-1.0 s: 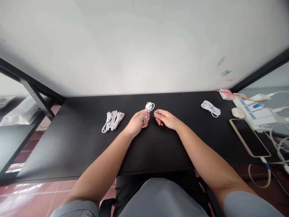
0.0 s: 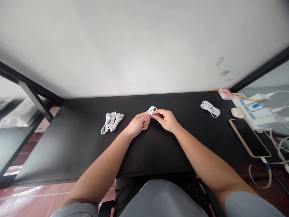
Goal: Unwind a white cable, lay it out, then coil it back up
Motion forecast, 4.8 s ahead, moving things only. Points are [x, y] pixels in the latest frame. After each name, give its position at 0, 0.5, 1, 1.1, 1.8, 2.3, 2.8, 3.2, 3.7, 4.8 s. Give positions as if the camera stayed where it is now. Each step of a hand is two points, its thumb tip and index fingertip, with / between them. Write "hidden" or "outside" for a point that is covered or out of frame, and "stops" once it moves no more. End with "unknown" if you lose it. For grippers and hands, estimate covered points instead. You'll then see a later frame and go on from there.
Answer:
left hand: [149, 111]/[148, 120] [150, 112]/[149, 122] [147, 110]/[147, 119] [147, 110]/[147, 119] [147, 109]/[148, 118] [146, 108]/[148, 117] [151, 112]/[149, 121] [152, 113]/[150, 120] [152, 112]/[151, 117] [148, 111]/[151, 112]

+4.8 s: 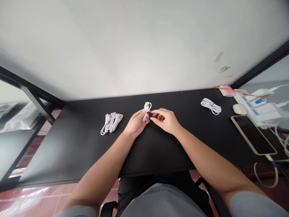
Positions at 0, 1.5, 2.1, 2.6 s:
coiled white cable: [146, 110] [149, 111] [146, 112] [120, 122]
left hand: [146, 110]/[150, 112] [149, 113]/[151, 113] [148, 113]/[148, 113] [122, 125]/[122, 123]
right hand: [152, 118]/[150, 113] [155, 111]/[155, 113] [156, 111]/[155, 112] [172, 130]/[170, 128]

